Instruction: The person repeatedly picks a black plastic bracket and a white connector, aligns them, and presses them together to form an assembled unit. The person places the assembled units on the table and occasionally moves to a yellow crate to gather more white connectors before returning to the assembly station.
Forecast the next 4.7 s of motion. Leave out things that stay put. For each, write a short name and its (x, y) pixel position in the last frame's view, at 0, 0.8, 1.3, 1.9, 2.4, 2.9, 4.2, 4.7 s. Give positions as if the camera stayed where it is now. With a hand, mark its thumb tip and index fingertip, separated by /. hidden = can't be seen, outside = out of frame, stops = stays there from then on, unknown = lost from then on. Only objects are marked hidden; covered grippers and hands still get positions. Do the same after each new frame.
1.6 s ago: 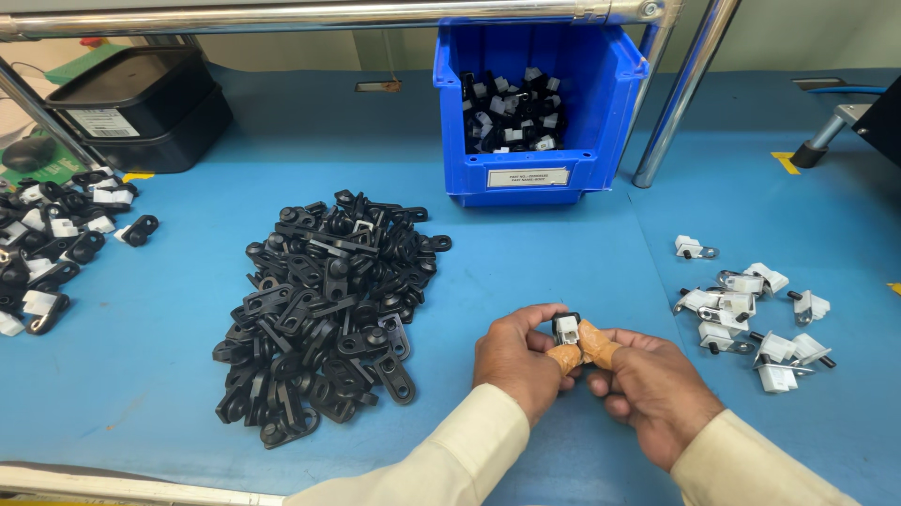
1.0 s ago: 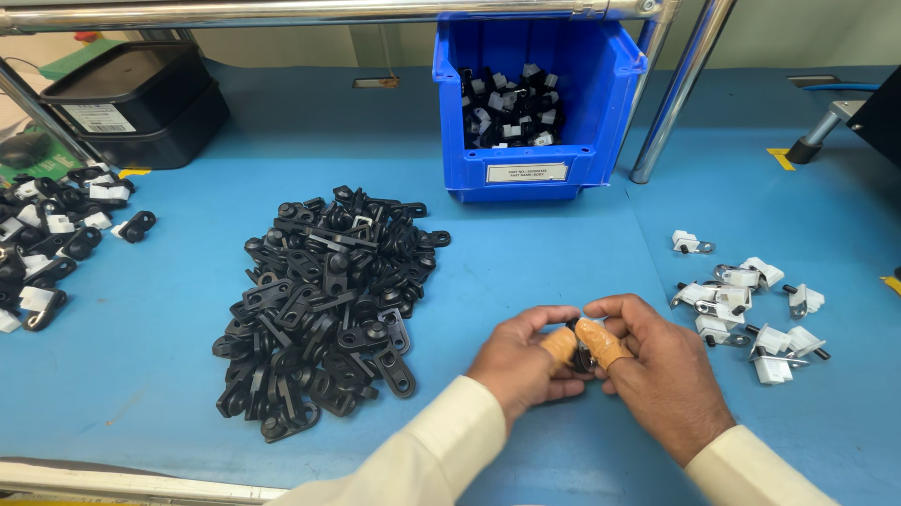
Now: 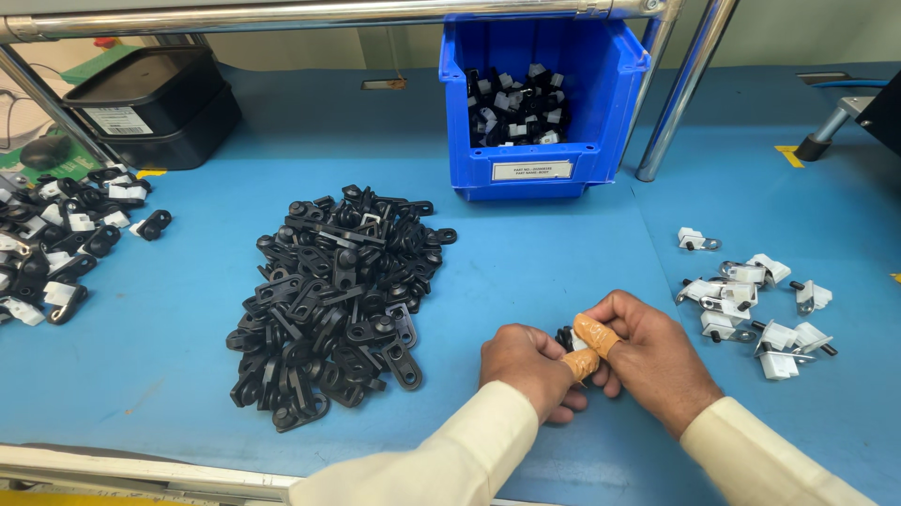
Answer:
black bracket and white connector assembly: (574, 342) (569, 341) (565, 336) (564, 344) (555, 341) (565, 341) (569, 346) (578, 323)
left hand: (588, 358)/(568, 367) (560, 354)/(562, 363) (571, 359)/(560, 349) (570, 366)/(568, 327) (566, 364)/(560, 333) (563, 362)/(563, 335) (586, 358)/(570, 336) (573, 329)/(586, 339)
right hand: (580, 324)/(582, 335) (584, 328)/(576, 330) (589, 340)/(583, 349) (588, 347)/(585, 354) (602, 360)/(579, 337) (607, 365)/(583, 345) (593, 332)/(585, 337) (621, 305)/(606, 308)

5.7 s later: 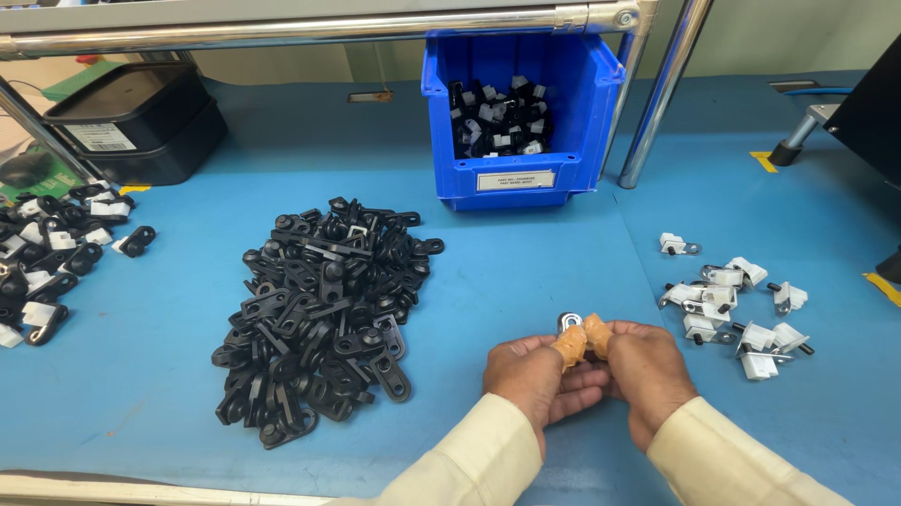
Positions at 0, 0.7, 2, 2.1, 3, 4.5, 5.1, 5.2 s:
black plastic bracket: hidden hidden hidden hidden hidden hidden (461, 278) (493, 305)
white connector with metal tab: (673, 245) (673, 245) (673, 245) (673, 245) (673, 245) (673, 245) (680, 227) (651, 227)
left hand: (560, 352)/(576, 343) (566, 354)/(573, 348) (579, 347)/(574, 354) (577, 346)/(574, 355) (568, 366)/(561, 341) (351, 261)/(361, 253) (461, 296)/(459, 256) (495, 329)/(487, 273)
right hand: (606, 341)/(579, 336) (608, 317)/(588, 335) (620, 370)/(591, 336) (621, 370)/(597, 335) (606, 326)/(582, 324) (648, 297)/(642, 288) (671, 244)/(686, 218) (648, 247)/(660, 221)

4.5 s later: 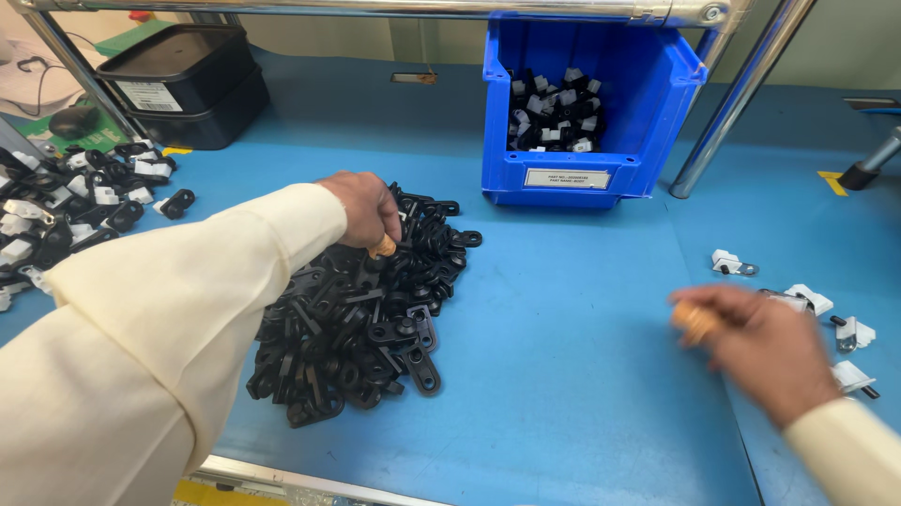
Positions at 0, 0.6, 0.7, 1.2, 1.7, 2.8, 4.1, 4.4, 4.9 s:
black plastic bracket: hidden (496, 274) (526, 305) (538, 350) (601, 373) (576, 372) (591, 385) (588, 391) (584, 385)
white connector with metal tab: (728, 263) (728, 243) (700, 241) (642, 309) (620, 340) (598, 365) (599, 354) (595, 359) (595, 367)
left hand: (383, 244)/(393, 237) (494, 293)/(496, 251) (526, 329)/(523, 272) (538, 360)/(524, 341) (588, 362)/(569, 353) (558, 361)/(560, 374) (556, 372)/(557, 372) (563, 375)/(549, 383) (554, 366)/(556, 386)
right hand: (687, 313)/(681, 303) (714, 260)/(734, 233) (691, 260)/(707, 234) (635, 325)/(647, 295) (623, 356)/(623, 330) (609, 395)/(601, 346) (604, 371)/(592, 343) (591, 373)/(590, 342) (599, 378)/(585, 348)

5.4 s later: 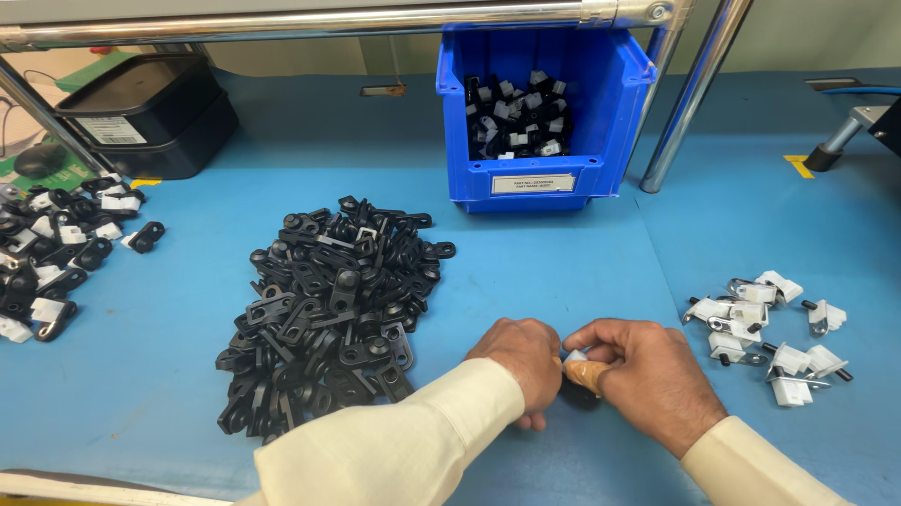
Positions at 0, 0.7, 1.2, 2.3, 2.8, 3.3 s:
black plastic bracket: (577, 392) (574, 388) (566, 383) (556, 364) (543, 365) (560, 375)
white connector with metal tab: (576, 358) (569, 357) (568, 350) (569, 364) (549, 363) (558, 366)
left hand: (542, 366)/(554, 374) (543, 377)/(551, 389) (539, 367)/(553, 374) (568, 384)/(560, 353) (556, 383)/(534, 344) (565, 389)/(553, 355)
right hand: (574, 369)/(573, 345) (583, 359)/(569, 341) (588, 368)/(566, 333) (586, 352)/(572, 348) (576, 339)/(567, 361) (598, 367)/(573, 363)

